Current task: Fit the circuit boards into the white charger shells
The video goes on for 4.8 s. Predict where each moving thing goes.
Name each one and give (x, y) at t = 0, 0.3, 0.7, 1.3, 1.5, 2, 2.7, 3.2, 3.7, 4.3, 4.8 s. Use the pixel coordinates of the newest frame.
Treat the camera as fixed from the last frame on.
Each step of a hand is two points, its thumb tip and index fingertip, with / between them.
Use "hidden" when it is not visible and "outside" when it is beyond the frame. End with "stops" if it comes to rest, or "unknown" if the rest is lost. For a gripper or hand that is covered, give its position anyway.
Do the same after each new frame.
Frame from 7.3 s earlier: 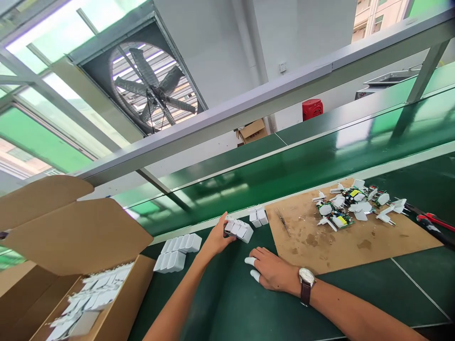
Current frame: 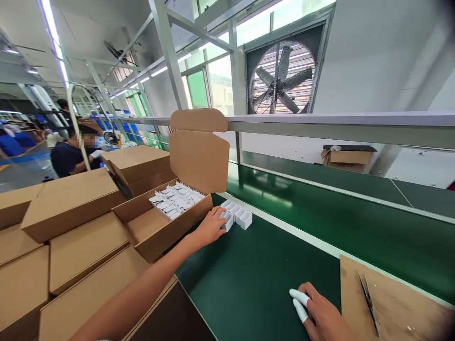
white charger shell: (227, 222) (257, 243) (286, 261) (286, 262) (286, 262) (286, 262) (280, 261) (285, 263) (287, 267) stops
circuit board with white plug cap: hidden hidden hidden outside (336, 287) (308, 276) (311, 276) (303, 271) stops
left hand: (228, 231)/(226, 228) (254, 248)/(251, 250) (286, 270)/(284, 269) (284, 275)/(287, 271) (283, 273)/(291, 260) (284, 274)/(291, 247) (281, 284)/(287, 245) (285, 271)/(296, 251) (285, 272)/(300, 257) stops
right hand: (310, 312)/(297, 305) (298, 307)/(290, 301) outside outside (338, 292)/(326, 275) (315, 296)/(314, 265) (319, 295)/(320, 260) (317, 297)/(317, 262) (313, 301)/(314, 263) stops

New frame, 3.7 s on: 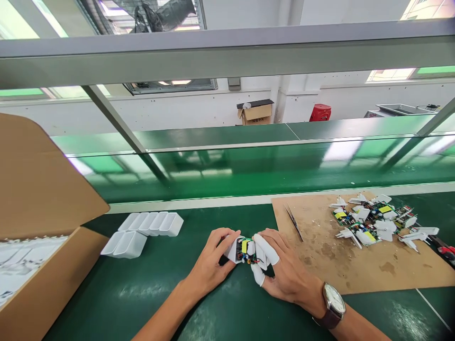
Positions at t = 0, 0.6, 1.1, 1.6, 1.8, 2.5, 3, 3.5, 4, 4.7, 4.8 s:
white charger shell: (232, 250) (232, 250) (233, 250) (247, 257) (243, 252) (237, 247) (240, 246) (241, 247) (241, 247) (244, 255) (243, 257)
circuit board with white plug cap: (247, 251) (247, 250) (247, 250) (249, 259) (243, 253) (238, 246) (239, 244) (239, 245) (239, 245) hidden hidden
left hand: (233, 253)/(240, 233) (234, 253)/(241, 234) (235, 253)/(242, 233) (244, 265)/(247, 238) (239, 259)/(240, 230) (233, 256)/(223, 225) (230, 251)/(232, 232) (227, 247)/(232, 238) (227, 248)/(232, 239) (244, 269)/(239, 241) (245, 270)/(239, 240)
right hand: (262, 264)/(252, 236) (262, 262)/(253, 234) (261, 262)/(252, 235) (252, 270)/(252, 237) (253, 267)/(254, 237) (252, 256)/(235, 251) (251, 255)/(239, 247) (250, 257)/(238, 246) (251, 257)/(243, 247) (250, 246)/(242, 252) (250, 247)/(242, 255)

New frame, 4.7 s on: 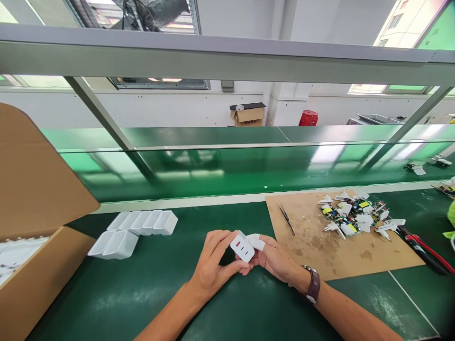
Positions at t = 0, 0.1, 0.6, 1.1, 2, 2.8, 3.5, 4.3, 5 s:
white charger shell: (242, 248) (242, 249) (243, 247) (246, 242) (243, 242) (265, 213) (264, 207) stops
white charger shell: (99, 244) (99, 244) (99, 244) (99, 244) (99, 244) (99, 244) (99, 244) (231, 234) (232, 239)
circuit board with white plug cap: hidden hidden hidden hidden hidden hidden hidden (335, 219) (271, 264)
left hand: (243, 261)/(238, 234) (244, 262)/(238, 233) (245, 264)/(240, 233) (241, 252)/(239, 233) (242, 251)/(245, 244) (266, 217)/(263, 211) (241, 221)/(245, 205) (235, 249)/(234, 241) (231, 252)/(235, 245)
right hand: (248, 240)/(240, 247) (248, 240)/(240, 249) (249, 240)/(242, 243) (246, 253)/(251, 223) (244, 260)/(243, 226) (241, 263)/(245, 257) (248, 262)/(248, 261) (339, 231)/(330, 226) (278, 265)/(268, 249)

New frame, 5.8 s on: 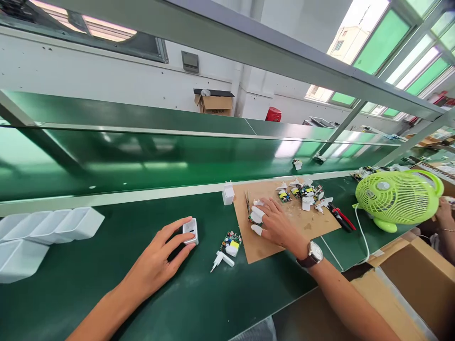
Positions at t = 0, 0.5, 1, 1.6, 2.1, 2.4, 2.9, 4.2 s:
white charger shell: (190, 231) (191, 228) (183, 230) (183, 229) (197, 239) (198, 245) (190, 233) (191, 234)
circuit board with white plug cap: (230, 246) (227, 246) (207, 238) (200, 231) (217, 216) (219, 213) (206, 227) (206, 225)
circuit board with white pad: (256, 212) (286, 208) stops
left hand: (190, 244)/(194, 238) (191, 241)/(194, 236) (187, 241)/(192, 237) (188, 242)/(185, 213) (197, 262)/(198, 224) (199, 261)/(201, 233) (192, 242)/(195, 219) (195, 242)/(200, 218)
right hand: (259, 224)/(251, 214) (240, 262)/(231, 238) (225, 242)/(220, 229) (223, 236)/(209, 220) (228, 229)/(224, 206) (228, 227)/(226, 204) (221, 243)/(213, 220) (220, 241)/(210, 216)

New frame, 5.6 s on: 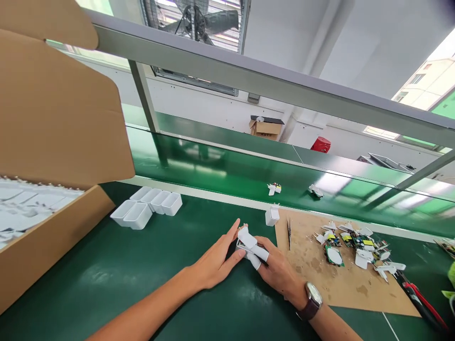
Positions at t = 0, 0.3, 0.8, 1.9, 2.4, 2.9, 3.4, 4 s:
white charger shell: (246, 244) (241, 244) (238, 247) (241, 247) (236, 246) (231, 249) (235, 213) (254, 214)
left hand: (240, 250)/(238, 218) (239, 250)/(235, 216) (233, 231)/(233, 221) (248, 264)/(245, 230) (246, 255)/(250, 248) (248, 255)/(244, 251) (247, 221)/(243, 214) (242, 182)/(237, 178)
right hand: (256, 254)/(245, 242) (251, 252)/(240, 245) (247, 254)/(240, 241) (252, 242)/(245, 241) (241, 262)/(246, 229) (240, 263)/(240, 245) (232, 269)/(238, 262) (228, 274)/(234, 273)

